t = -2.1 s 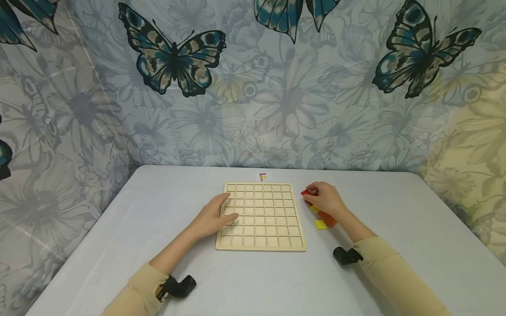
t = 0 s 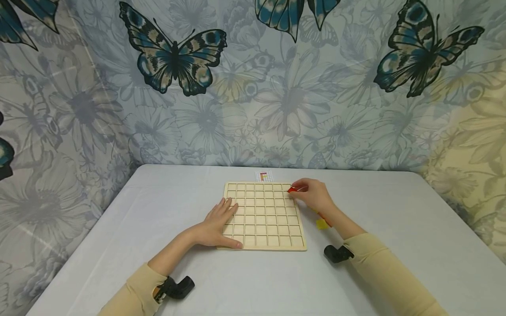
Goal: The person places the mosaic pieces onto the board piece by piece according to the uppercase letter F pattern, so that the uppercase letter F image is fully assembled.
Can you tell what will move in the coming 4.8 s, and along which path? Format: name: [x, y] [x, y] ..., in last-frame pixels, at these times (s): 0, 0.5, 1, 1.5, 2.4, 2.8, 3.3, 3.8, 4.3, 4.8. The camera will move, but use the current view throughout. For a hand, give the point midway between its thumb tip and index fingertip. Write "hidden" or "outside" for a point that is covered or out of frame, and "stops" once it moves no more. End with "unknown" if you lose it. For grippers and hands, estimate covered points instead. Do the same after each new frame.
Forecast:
red square mosaic tile: [293, 189] [276, 191] [260, 192] [253, 196] [250, 194] stops
right hand: [298, 191] [281, 194] [266, 196] [259, 199] [259, 196] [262, 193] [281, 192] [306, 197] [318, 201] [312, 201]

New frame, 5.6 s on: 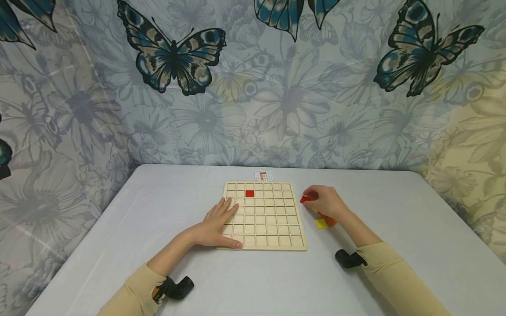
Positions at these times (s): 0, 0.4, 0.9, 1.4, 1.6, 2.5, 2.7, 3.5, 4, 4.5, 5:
red square mosaic tile: [304, 199] [300, 196] [284, 195] [271, 195] [267, 194] [261, 193] stops
right hand: [312, 200] [307, 197] [291, 196] [277, 196] [273, 196] [268, 195] [268, 195] [283, 190] [310, 188] [319, 192] [319, 193]

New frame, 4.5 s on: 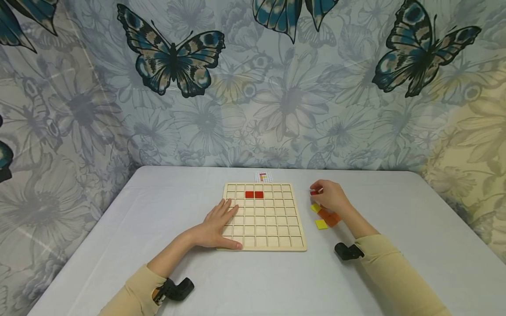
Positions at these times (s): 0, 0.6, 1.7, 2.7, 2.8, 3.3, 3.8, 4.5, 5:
red square mosaic tile: [315, 192] [311, 193] [305, 192] [277, 192] [276, 193] [270, 195] stops
right hand: [318, 193] [319, 194] [312, 193] [284, 194] [283, 194] [277, 196] [275, 196] [282, 193] [297, 195]

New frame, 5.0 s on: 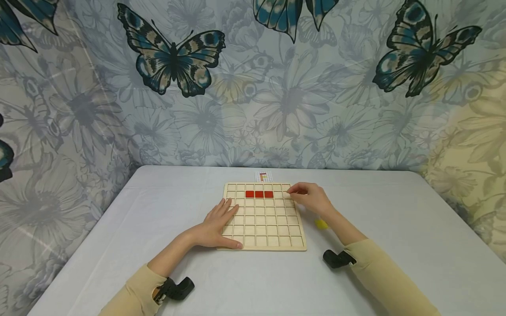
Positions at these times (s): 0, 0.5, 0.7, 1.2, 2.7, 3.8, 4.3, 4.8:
orange square mosaic tile: hidden hidden hidden [324, 202] [316, 200] [283, 203] [273, 205] [263, 205]
right hand: [297, 194] [318, 196] [324, 198] [328, 203] [324, 200] [290, 204] [279, 206] [269, 206]

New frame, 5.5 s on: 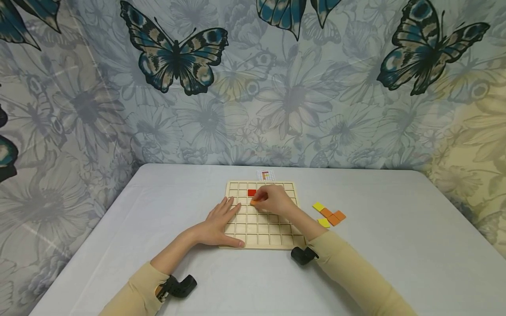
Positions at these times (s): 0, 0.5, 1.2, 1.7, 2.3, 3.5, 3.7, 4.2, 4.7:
orange square mosaic tile: [327, 212] [327, 212] [327, 212] hidden hidden [324, 211] [323, 211] [315, 205] [300, 205]
right hand: [260, 204] [259, 202] [265, 203] [287, 201] [318, 204] [329, 211] [329, 211] [321, 205] [305, 205]

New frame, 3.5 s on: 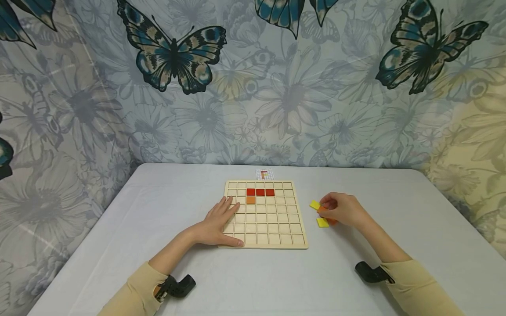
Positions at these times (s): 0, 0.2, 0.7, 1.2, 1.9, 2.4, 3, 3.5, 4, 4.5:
orange square mosaic tile: [323, 210] [322, 210] [313, 205] [298, 204] [276, 207] [261, 209] [253, 208] stops
right hand: [328, 210] [327, 210] [320, 205] [304, 204] [282, 208] [266, 210] [258, 210] [257, 210] [261, 208] [279, 208]

